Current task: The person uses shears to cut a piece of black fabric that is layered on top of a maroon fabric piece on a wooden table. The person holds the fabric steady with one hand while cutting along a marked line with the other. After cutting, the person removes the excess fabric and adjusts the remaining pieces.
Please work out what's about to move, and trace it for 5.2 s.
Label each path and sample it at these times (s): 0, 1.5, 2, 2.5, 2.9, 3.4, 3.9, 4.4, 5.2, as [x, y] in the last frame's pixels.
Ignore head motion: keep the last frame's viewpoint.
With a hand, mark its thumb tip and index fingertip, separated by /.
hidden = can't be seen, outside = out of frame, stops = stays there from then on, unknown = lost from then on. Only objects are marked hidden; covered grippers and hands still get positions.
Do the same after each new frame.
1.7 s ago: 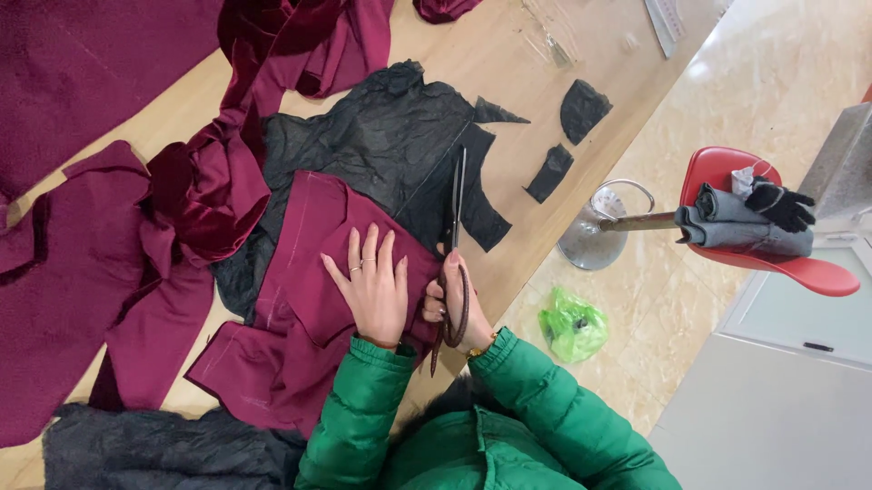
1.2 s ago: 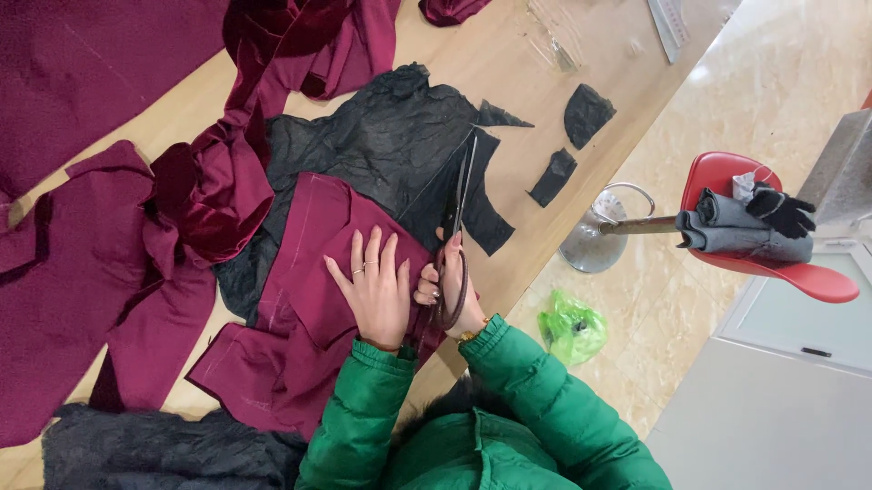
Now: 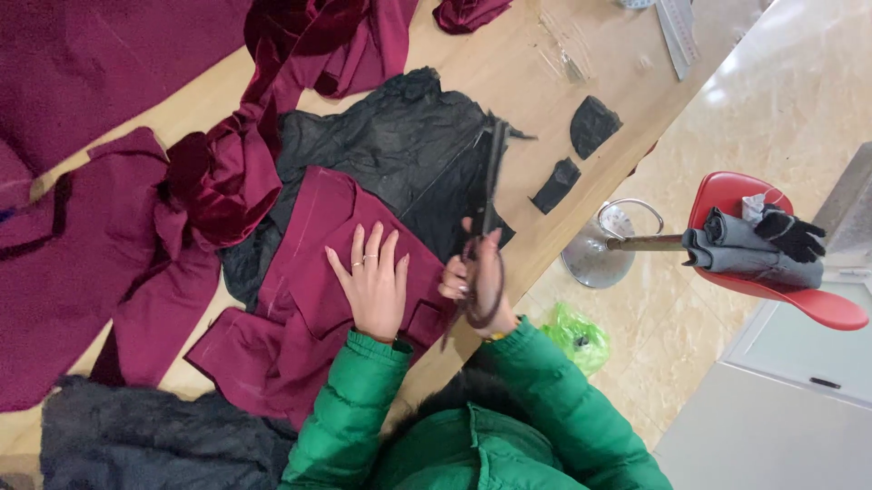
large tailor's shears: [485, 229] [665, 133] [641, 139] [619, 142] [622, 130] [622, 119] [618, 121] [605, 127] [613, 56]
squarish black fabric cutout: [503, 229] [671, 46] [589, 35] [572, 29] [593, 31] [605, 35] [602, 37] [588, 44] [549, 87]
left hand: [407, 257]/[396, 235] [538, 98]/[539, 103] [469, 80]/[491, 42] [496, 68]/[505, 39] [519, 64]/[539, 36] [537, 66]/[526, 37] [541, 65]/[532, 34] [537, 68]/[533, 37] [522, 89]/[521, 86]
right hand: [495, 235]/[459, 232] [711, 146]/[640, 143] [702, 139]/[636, 170] [666, 159]/[606, 153] [671, 153]/[609, 155] [667, 145]/[606, 146] [661, 150]/[600, 134] [645, 161]/[595, 139] [623, 88]/[628, 45]

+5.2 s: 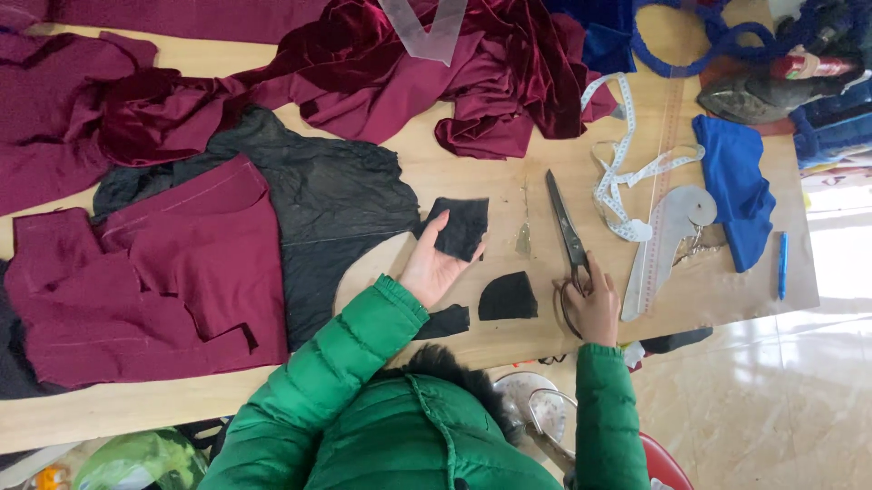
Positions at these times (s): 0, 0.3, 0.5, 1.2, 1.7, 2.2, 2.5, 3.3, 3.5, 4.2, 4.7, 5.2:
large tailor's shears: [575, 252] [570, 239] stops
squarish black fabric cutout: [459, 226] [459, 257] [475, 281] [506, 314] [661, 222] [680, 224] stops
small black fabric strip: [446, 321] [446, 321] [446, 321] [446, 321] [446, 321] [446, 321] [412, 328] [444, 304] stops
chalk-marked maroon bodice piece: [153, 279] [153, 279] [153, 279] [153, 279] [153, 279] [153, 279] [153, 279] [194, 269] [205, 262] [230, 278] [217, 282] [225, 285]
left hand: [450, 214]/[460, 213] [461, 246]/[467, 249] [483, 266]/[483, 268] [509, 296]/[513, 296] [482, 313]/[494, 310] [403, 325]/[418, 316] [359, 336]/[375, 325] [158, 351]/[170, 333] [150, 351]/[165, 334] [199, 350]/[204, 331] [114, 338]/[34, 314] [130, 316]/[90, 308]
right hand: [565, 283]/[589, 251] [563, 272]/[585, 239] [563, 265]/[583, 233] [508, 299]/[512, 287] [669, 231]/[687, 228] [532, 279]/[535, 268] [420, 321]/[429, 304] [160, 313]/[133, 285] [188, 290]/[152, 259] [338, 264]/[337, 263] [338, 249]/[359, 227] [342, 244]/[350, 222]

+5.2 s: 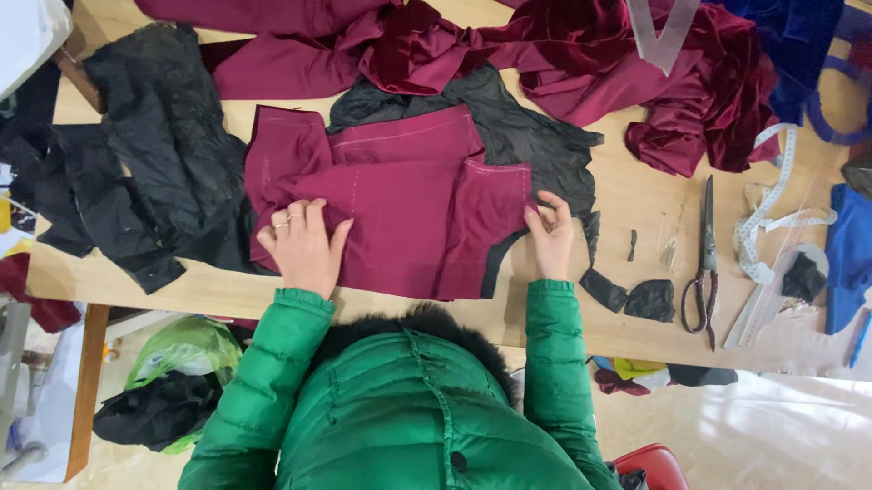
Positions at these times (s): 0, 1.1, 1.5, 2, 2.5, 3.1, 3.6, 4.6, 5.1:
chalk-marked maroon bodice piece: [388, 215] [390, 211] [389, 207] [384, 202] [379, 201] [380, 200] stops
left hand: [350, 223]/[322, 206] [345, 214]/[338, 219] [312, 208]/[302, 211] [276, 193]/[263, 201] [264, 181]/[249, 186] [433, 290]/[441, 278] [438, 282]/[434, 282] [441, 289]/[437, 289] [453, 291]/[459, 274]
right hand: [527, 210]/[541, 192] [523, 211]/[536, 192] [520, 213]/[534, 192] [518, 213]/[533, 191] [516, 214]/[529, 191] [513, 217]/[526, 194] [503, 247]/[508, 237] [472, 276]/[480, 266] [484, 288]/[489, 283]

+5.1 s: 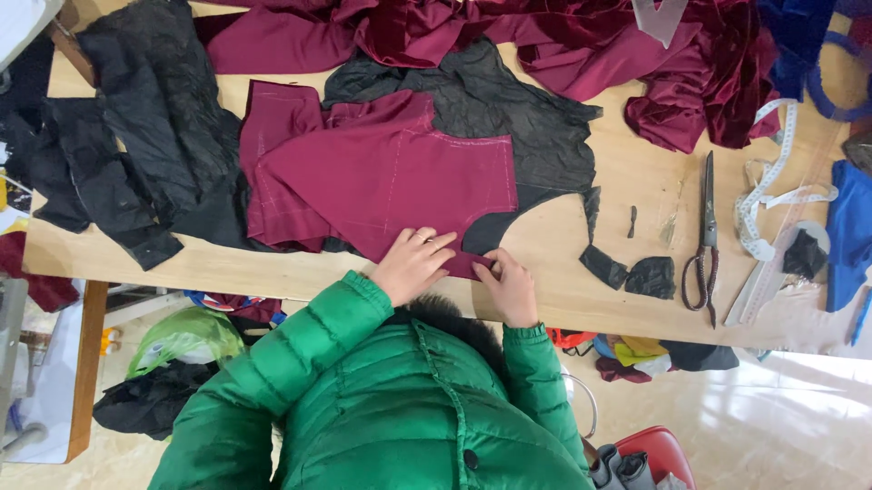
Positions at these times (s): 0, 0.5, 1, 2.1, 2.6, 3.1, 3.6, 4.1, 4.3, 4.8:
left hand: [447, 272]/[453, 254] [459, 245]/[466, 204] [466, 259]/[473, 205] [461, 233]/[467, 205] [458, 233]/[466, 195] [455, 258]/[469, 213] [464, 282]/[474, 230] [417, 273]/[424, 255] [393, 265]/[398, 256] [406, 254]/[403, 256]
right hand: [478, 268]/[483, 263] [509, 242]/[510, 236] [516, 200]/[520, 205] [510, 186]/[517, 188] [514, 188]/[521, 184] [518, 203]/[523, 198] [485, 253]/[496, 236] [484, 263]/[489, 262] [485, 262]/[490, 261] [442, 276]/[456, 258]

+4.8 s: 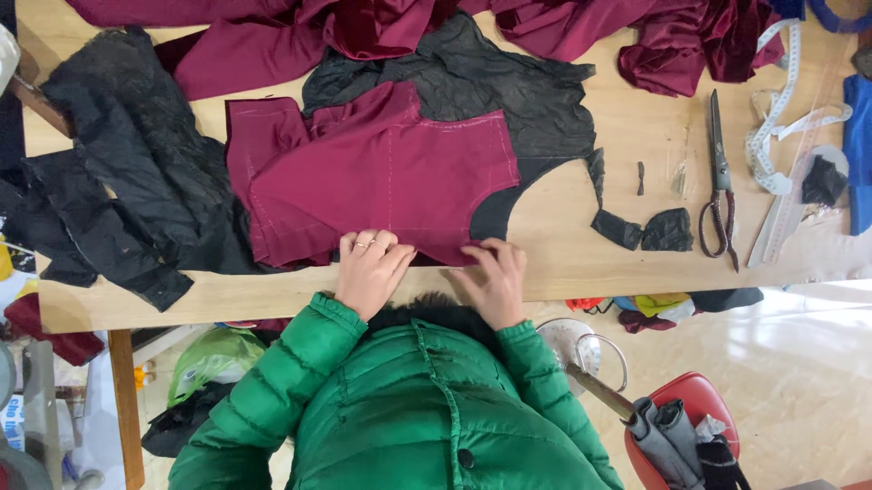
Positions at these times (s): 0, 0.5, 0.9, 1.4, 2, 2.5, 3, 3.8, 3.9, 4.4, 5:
left hand: [413, 253]/[410, 255] [415, 270]/[418, 262] [395, 265]/[406, 253] [389, 259]/[393, 248] [385, 254]/[389, 248] [408, 267]/[415, 245] [462, 279]/[465, 223] [514, 234]/[532, 190] [517, 233]/[534, 186] [531, 247]/[532, 195] [511, 281]/[514, 260]
right hand: [452, 269]/[464, 248] [458, 258]/[456, 251] [476, 260]/[471, 251] [483, 260]/[474, 248] [485, 260]/[475, 252] [492, 257]/[492, 239] [494, 260]/[505, 240] [571, 253]/[576, 235] [587, 244]/[594, 228] [717, 216]/[737, 201] [717, 218]/[750, 187]

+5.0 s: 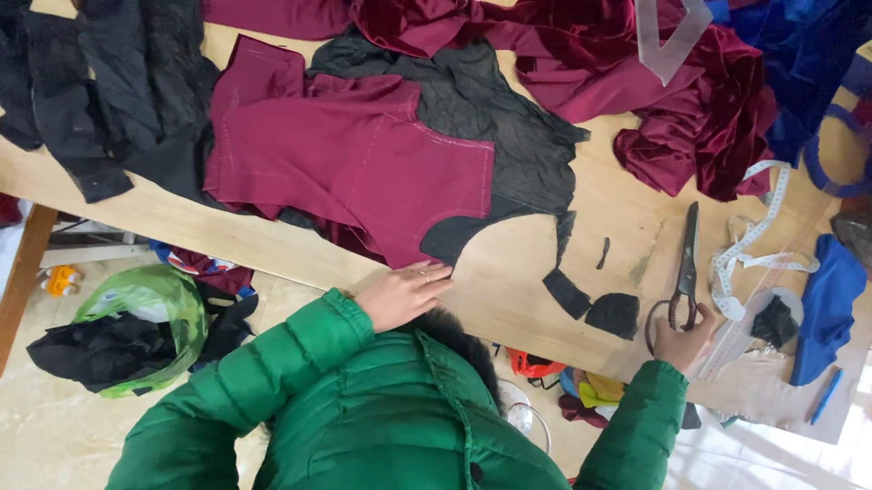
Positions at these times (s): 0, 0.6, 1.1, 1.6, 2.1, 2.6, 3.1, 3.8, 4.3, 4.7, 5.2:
large tailor's shears: [684, 283] [538, 323] [492, 313] [486, 302] [485, 299] [493, 309] [528, 305] [579, 247] [570, 229] [573, 224] [572, 217]
left hand: [444, 304]/[453, 284] [470, 270]/[485, 230] [466, 268]/[486, 228] [465, 265]/[477, 231] [465, 266]/[475, 232] [429, 282]/[440, 250] [407, 284]/[415, 256] [506, 298]/[505, 250] [521, 287]/[504, 239] stops
right hand: [663, 318]/[700, 300] [577, 364]/[525, 317] [525, 341]/[471, 325] [502, 314]/[471, 302] [491, 318]/[479, 293] [508, 326]/[475, 331] [550, 341]/[533, 316] [616, 258]/[572, 248] [606, 239]/[562, 227] [604, 236]/[562, 223] [602, 232]/[567, 214]

